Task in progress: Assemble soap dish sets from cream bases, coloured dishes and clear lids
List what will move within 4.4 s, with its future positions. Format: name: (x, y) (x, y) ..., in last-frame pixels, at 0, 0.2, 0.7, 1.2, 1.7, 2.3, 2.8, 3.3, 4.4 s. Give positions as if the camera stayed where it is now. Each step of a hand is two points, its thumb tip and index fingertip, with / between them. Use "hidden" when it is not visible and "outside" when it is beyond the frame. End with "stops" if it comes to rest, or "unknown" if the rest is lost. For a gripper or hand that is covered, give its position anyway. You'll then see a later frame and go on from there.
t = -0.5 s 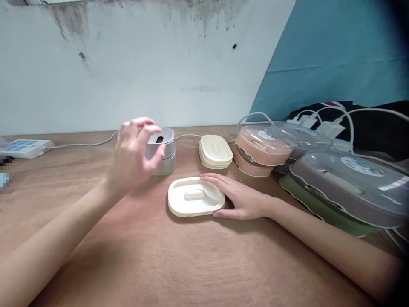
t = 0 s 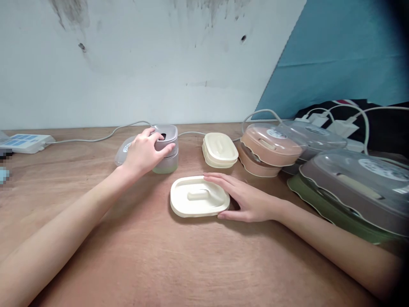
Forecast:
cream oval soap dish base: (199, 196) (200, 197) (200, 197) (203, 197) (205, 197) (210, 206) (209, 207) (205, 214) (202, 194)
lilac slotted soap dish: (165, 136) (166, 136) (166, 136) (164, 132) (189, 168) (201, 184) (201, 188) (203, 192) (203, 196)
left hand: (172, 145)/(165, 139) (173, 149)/(166, 141) (173, 150)/(168, 142) (173, 147)/(167, 134) (181, 198)/(187, 175) (181, 209)/(200, 196) (184, 211)/(191, 178) (185, 216)/(193, 178) (148, 161)/(137, 145)

